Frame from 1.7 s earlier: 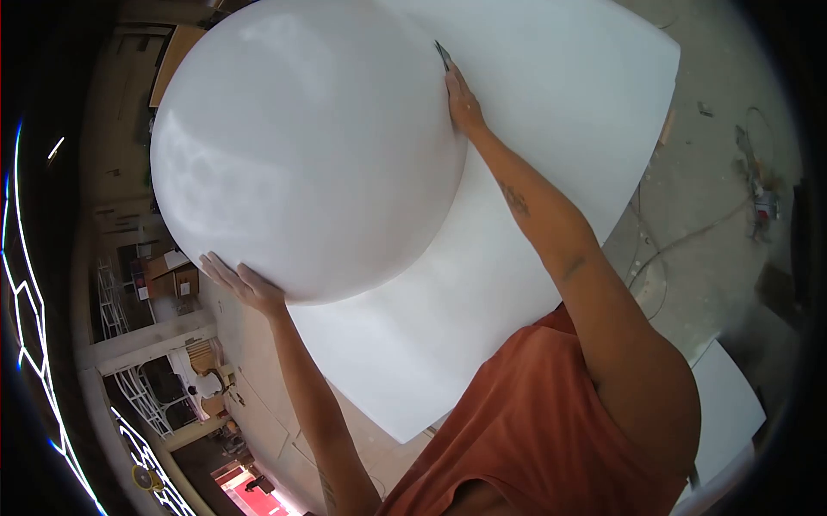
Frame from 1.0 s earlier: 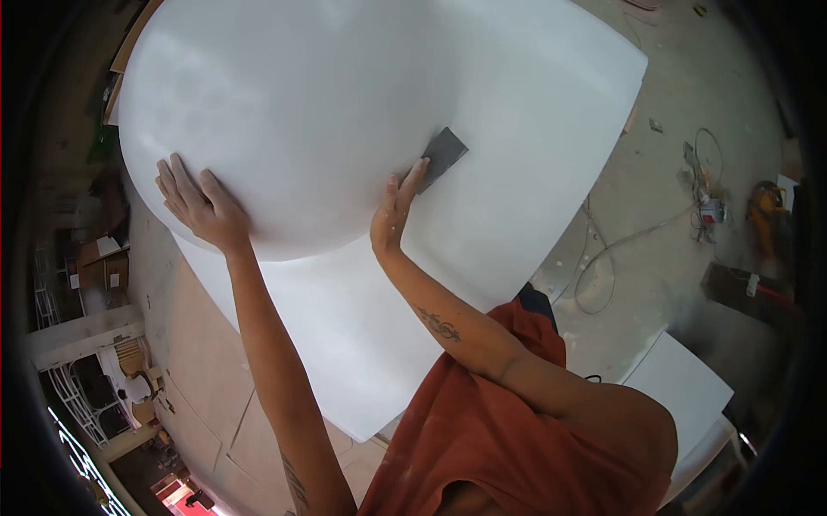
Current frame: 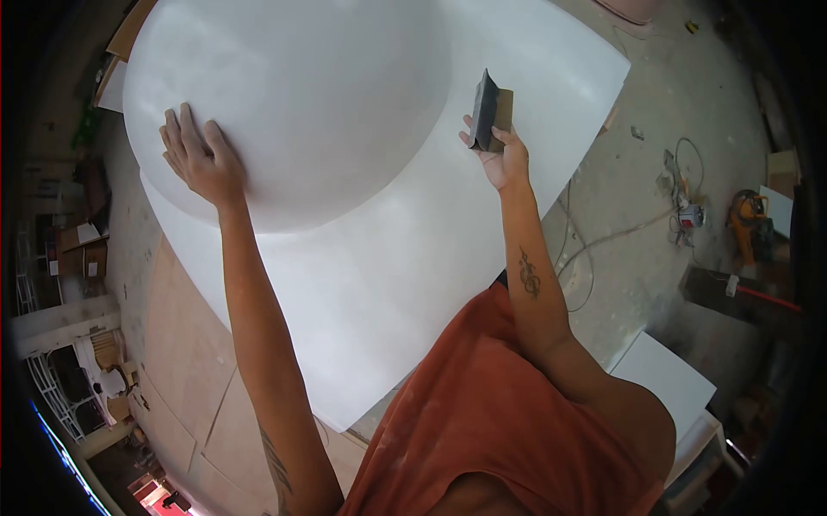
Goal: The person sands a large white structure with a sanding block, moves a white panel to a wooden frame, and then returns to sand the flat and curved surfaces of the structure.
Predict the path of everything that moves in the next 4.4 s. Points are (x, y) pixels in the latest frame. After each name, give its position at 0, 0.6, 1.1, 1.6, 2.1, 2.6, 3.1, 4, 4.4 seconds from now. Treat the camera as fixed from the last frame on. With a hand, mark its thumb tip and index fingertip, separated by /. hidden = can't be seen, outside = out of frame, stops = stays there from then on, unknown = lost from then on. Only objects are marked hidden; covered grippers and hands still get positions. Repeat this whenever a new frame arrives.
dark gray folded sandpaper: (490, 114) (422, 199) (430, 177) (414, 188) (411, 223) (470, 8) (421, 51) (241, 132) (235, 91)
left hand: (208, 121)/(188, 102) (410, 199)/(394, 179) (389, 197)/(407, 174) (401, 211)/(408, 199) (394, 230)/(398, 215) (413, 245)/(405, 234) (222, 288)/(217, 273) (376, 199)/(376, 173) (228, 190)/(191, 190)
right hand: (494, 129)/(492, 107) (436, 211)/(423, 188) (455, 195)/(436, 178) (443, 215)/(429, 202) (467, 207)/(435, 174) (462, 23)/(464, 2) (391, 87)/(411, 47) (281, 159)/(236, 128) (267, 123)/(238, 82)

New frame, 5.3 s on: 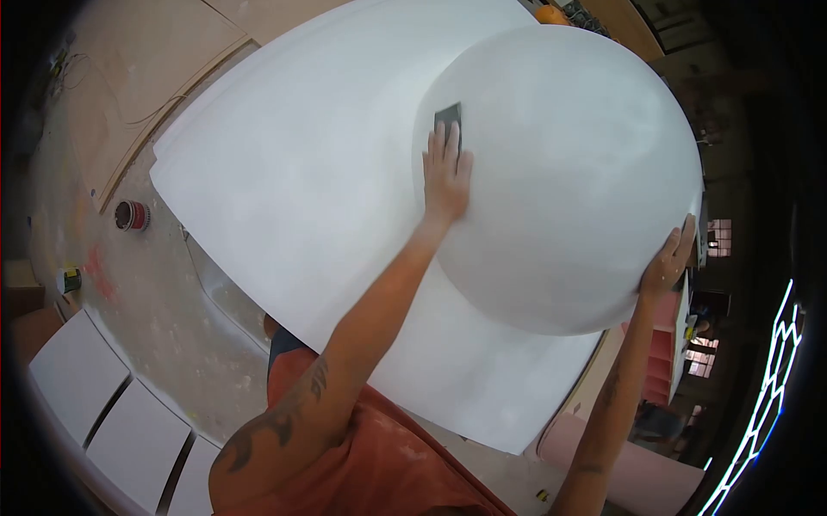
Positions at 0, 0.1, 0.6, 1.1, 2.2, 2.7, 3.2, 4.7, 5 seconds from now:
dark gray folded sandpaper: (447, 126) (450, 228) (437, 94) (432, 93) (594, 188) (429, 87) (449, 52) (442, 56) (456, 42)
left hand: (473, 158)/(457, 129) (478, 241)/(456, 211) (451, 110)/(444, 92) (440, 113)/(436, 96) (575, 236)/(602, 205) (436, 101)/(436, 89) (444, 56)/(448, 54) (438, 62)/(443, 60) (461, 49)/(462, 44)
right hand: (680, 231)/(691, 215) (679, 232)/(690, 217) (679, 232)/(689, 216) (677, 234)/(689, 215) (683, 236)/(688, 217) (694, 161)/(697, 169) (693, 160)/(694, 169) stops

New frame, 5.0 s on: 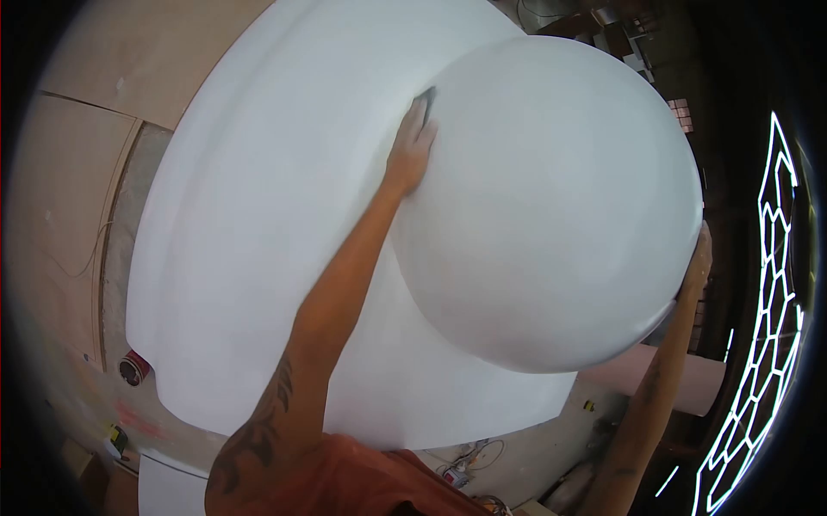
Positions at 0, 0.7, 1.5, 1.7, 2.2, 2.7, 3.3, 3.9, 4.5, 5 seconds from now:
dark gray folded sandpaper: (425, 107) (519, 139) (577, 63) (663, 127) (593, 51) (673, 186) (415, 135) (297, 211) (361, 363) (339, 205)
left hand: (439, 126)/(430, 102) (532, 199)/(532, 146) (596, 95)/(582, 62) (663, 165)/(661, 125) (621, 69)/(602, 53) (660, 236)/(674, 189) (421, 151)/(417, 138) (323, 248)/(312, 211) (254, 359)/(234, 329) (233, 252)/(233, 215)
right hand: (702, 229)/(699, 218) (704, 233)/(703, 223) (704, 233)/(703, 222) (704, 237)/(704, 225) (704, 238)/(703, 224) (708, 249)/(701, 237) (705, 235)/(702, 224) (703, 218)/(702, 209) (338, 382)/(361, 354) (328, 216)/(344, 190)

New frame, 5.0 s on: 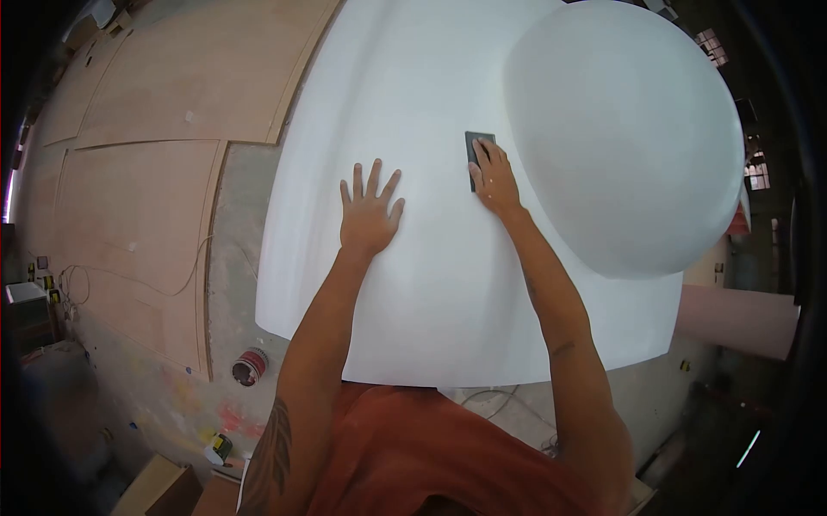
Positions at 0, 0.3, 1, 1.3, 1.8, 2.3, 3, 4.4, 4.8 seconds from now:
dark gray folded sandpaper: (479, 157) (476, 207) (486, 86) (489, 138) (486, 77) (481, 68) (426, 116) (387, 169) (460, 37)
left hand: (399, 205)/(396, 173) (391, 155)/(387, 129) (395, 150)/(390, 124) unknown
right hand: (472, 167)/(480, 146) (463, 213)/(472, 187) (476, 93)/(488, 78) (483, 148)/(491, 127) (475, 83)/(488, 70) (473, 72)/(483, 59) (410, 144)/(418, 110) (385, 196)/(375, 169) (436, 40)/(450, 28)

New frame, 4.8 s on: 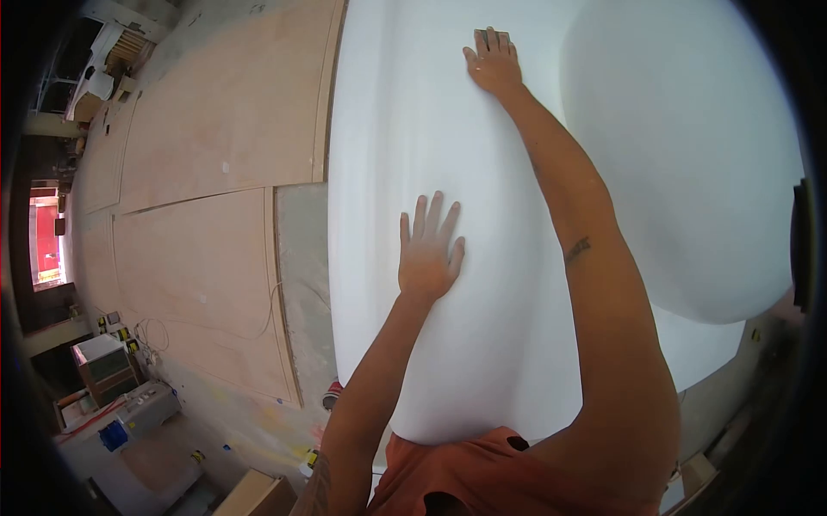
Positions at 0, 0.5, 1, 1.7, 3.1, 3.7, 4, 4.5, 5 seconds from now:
dark gray folded sandpaper: (492, 44) (499, 204) (503, 122) (530, 101) (383, 387) (382, 408) (378, 369) (386, 413) (395, 398)
left hand: (456, 240)/(449, 202) (462, 256)/(461, 220) (461, 246)/(467, 215) (452, 241)/(459, 215) (394, 450)/(388, 437) (388, 453)/(392, 444) (380, 441)/(385, 431) (380, 443)/(383, 432) (415, 444)/(393, 431)
right hand: (464, 55)/(476, 33) (497, 242)/(485, 206) (485, 146)/(495, 113) (501, 120)/(517, 95) (385, 406)/(380, 382) (387, 426)/(378, 401) (379, 395)/(375, 371) (395, 431)/(383, 413) (407, 411)/(390, 399)

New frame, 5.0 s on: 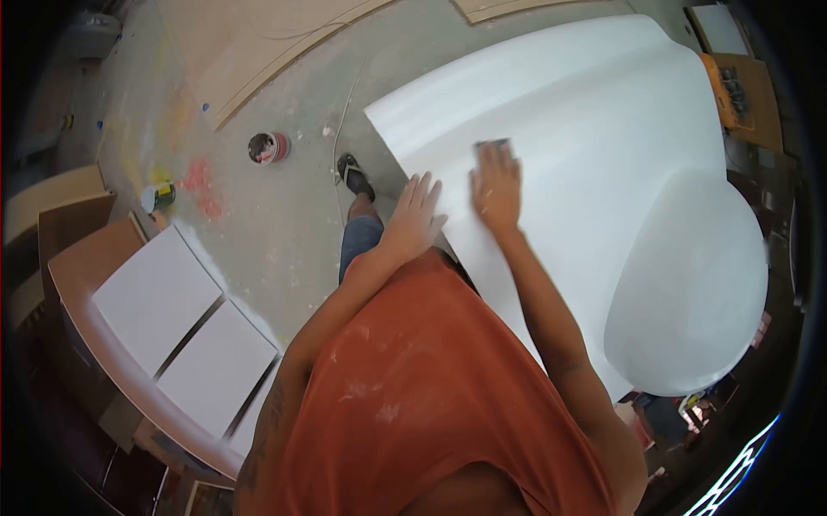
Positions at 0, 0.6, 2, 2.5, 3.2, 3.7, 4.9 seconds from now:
dark gray folded sandpaper: (494, 154) (501, 148) (580, 52) (466, 61) hidden hidden hidden
left hand: (441, 212)/(435, 179) (467, 185)/(466, 157) (578, 61)/(582, 50) (475, 57)/(470, 51) (449, 60)/(446, 74) (393, 89)/(390, 95) (430, 71)/(428, 89)
right hand: (478, 175)/(486, 150) (476, 158)/(490, 140) (630, 141)/(639, 148) stops

